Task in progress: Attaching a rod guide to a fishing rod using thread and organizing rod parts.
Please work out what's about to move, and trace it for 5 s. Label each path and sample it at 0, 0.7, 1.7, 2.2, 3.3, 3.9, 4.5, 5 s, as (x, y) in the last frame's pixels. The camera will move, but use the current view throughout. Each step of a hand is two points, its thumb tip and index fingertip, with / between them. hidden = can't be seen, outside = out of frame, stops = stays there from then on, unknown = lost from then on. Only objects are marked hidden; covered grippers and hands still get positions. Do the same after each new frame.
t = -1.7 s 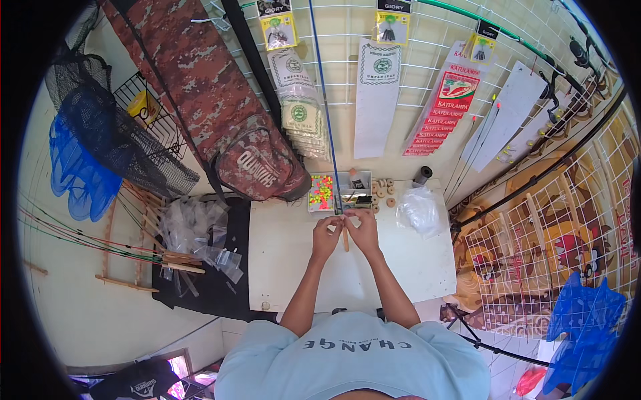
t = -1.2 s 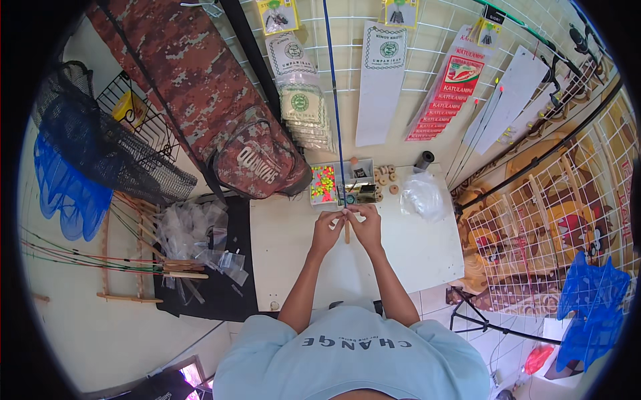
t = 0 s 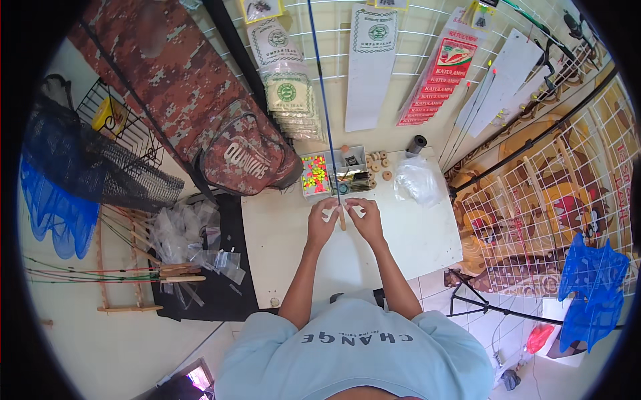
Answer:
wooden thread spool: (372, 183) (372, 183) (372, 183) (372, 183) (372, 177) (388, 175) (397, 194) (392, 201)
left hand: (339, 210)/(334, 201) (371, 210)/(369, 207) (369, 189)/(364, 175) (373, 189)/(365, 174) (368, 192)/(359, 173) (374, 188)/(365, 172) (383, 203)/(382, 188) (386, 208)/(376, 196)
right hand: (348, 207)/(348, 200) (388, 204)/(387, 199) (379, 189)/(377, 176) (385, 187)/(382, 174) (369, 185)/(366, 176) (381, 181)/(381, 175) (396, 197)/(392, 189) (393, 202)/(392, 195)

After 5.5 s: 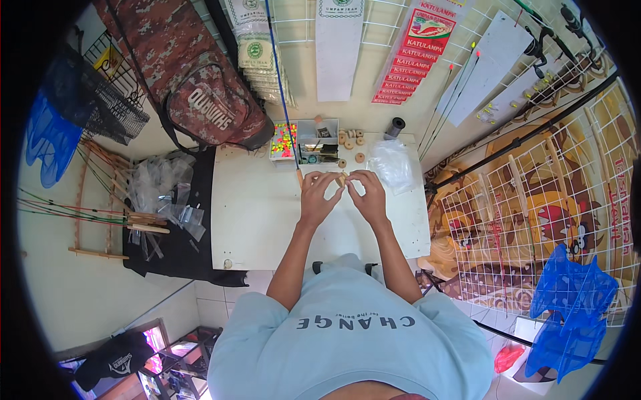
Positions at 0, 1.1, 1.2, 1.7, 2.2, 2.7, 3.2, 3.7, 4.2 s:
right hand: (348, 184)/(350, 179) (354, 178)/(358, 174) (354, 178)/(358, 173) (359, 178)/(362, 174) (365, 173)/(368, 168) (369, 175)/(372, 172) (365, 170)/(366, 165) (343, 184)/(350, 172) (346, 181)/(348, 171)

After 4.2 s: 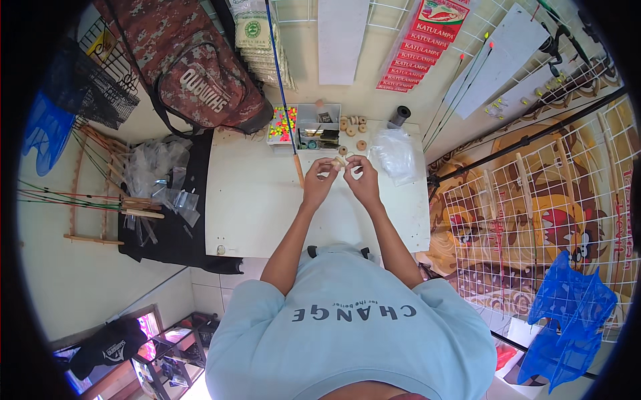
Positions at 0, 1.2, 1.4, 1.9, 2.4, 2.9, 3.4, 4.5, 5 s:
right hand: (346, 169)/(349, 159) (380, 148)/(377, 145) (391, 144)/(387, 141) (368, 179)/(357, 155) (356, 178)/(340, 155) (348, 172)/(346, 164) (357, 164)/(358, 162) (339, 165)/(337, 149) (345, 156)/(346, 153)

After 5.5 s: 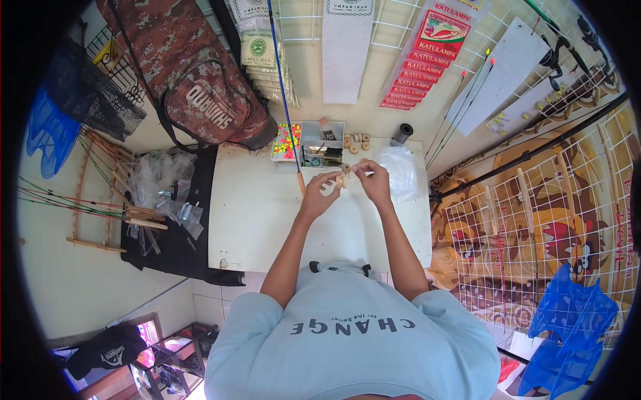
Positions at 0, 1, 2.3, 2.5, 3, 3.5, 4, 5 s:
wooden thread spool: (342, 181) (340, 177) (337, 166) (334, 164) (334, 163) (340, 164) stops
left hand: (338, 190)/(339, 169) (342, 184)/(345, 171) (336, 171)/(333, 159) (335, 171)/(332, 158) (334, 171)/(332, 156) (337, 173)/(338, 156) (339, 174)/(339, 159) (340, 168)/(338, 154)
right hand: (354, 170)/(355, 169) (340, 178)/(344, 168) (344, 177)/(342, 164) (354, 170)/(350, 169) (369, 172)/(363, 147) (355, 175)/(343, 147) (354, 168)/(348, 160) (350, 174)/(349, 143)

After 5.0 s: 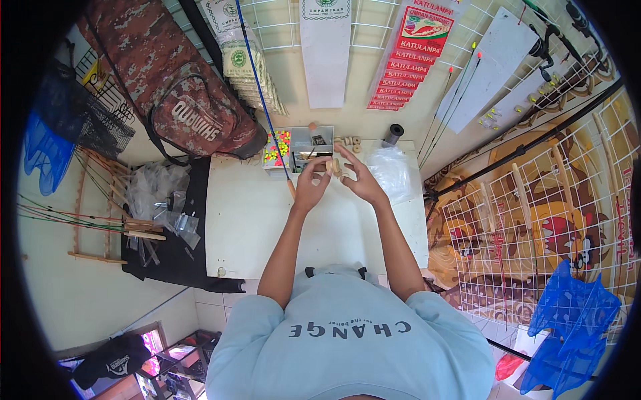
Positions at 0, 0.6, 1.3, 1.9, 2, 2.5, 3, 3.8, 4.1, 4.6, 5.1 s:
wooden thread spool: (333, 167) (328, 165) (319, 164) (329, 170) (329, 170) (330, 174) (326, 170) (319, 174) (333, 176) (362, 184) (375, 188)
left hand: (330, 172)/(327, 158) (327, 172)/(323, 158) (321, 170)/(316, 157) (329, 176)/(325, 161) (332, 178)/(323, 159) (328, 183)/(322, 162) (324, 179)/(322, 163) (321, 180)/(315, 167) (333, 182)/(328, 168) (358, 192)/(356, 174) (371, 195)/(365, 179)
right hand: (340, 177)/(337, 147) (345, 174)/(343, 172) (369, 161)/(367, 160) (334, 172)/(334, 150) (332, 171)/(330, 151) (337, 173)/(330, 164) (344, 167)/(340, 159) (376, 183)/(375, 179) (375, 192)/(368, 182) (361, 189)/(364, 170) (372, 191)/(374, 181)

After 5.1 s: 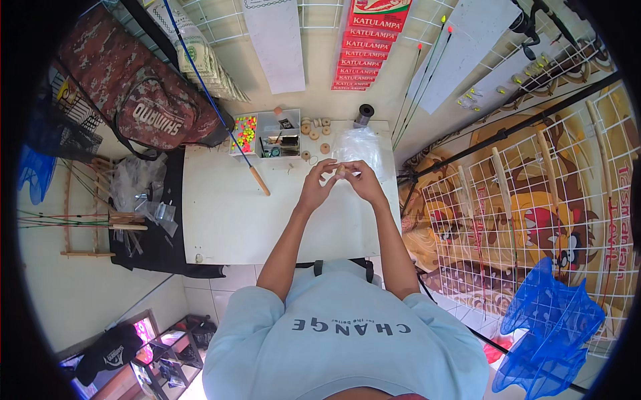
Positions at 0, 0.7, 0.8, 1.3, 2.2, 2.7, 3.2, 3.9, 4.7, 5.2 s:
wooden thread spool: (340, 172) (355, 161) (352, 166) (347, 186) (342, 197) (343, 190) (348, 188) (348, 188) (348, 188) hidden
left hand: (338, 178)/(333, 162) (324, 165)/(326, 160) (310, 165)/(310, 161) (307, 185)/(308, 180) (311, 194)/(306, 186) (314, 188)/(312, 182) (306, 190)/(305, 186) (303, 179)/(301, 178) (302, 186)/(303, 183) (292, 183)/(293, 181)
right hand: (341, 174)/(343, 164) (351, 163)/(355, 154) (348, 170)/(352, 158) (346, 189)/(349, 179) (342, 195)/(341, 184) (344, 188)/(346, 174) (315, 184)/(315, 177) (307, 198)/(304, 193) (317, 183)/(316, 181) (331, 174)/(331, 164)

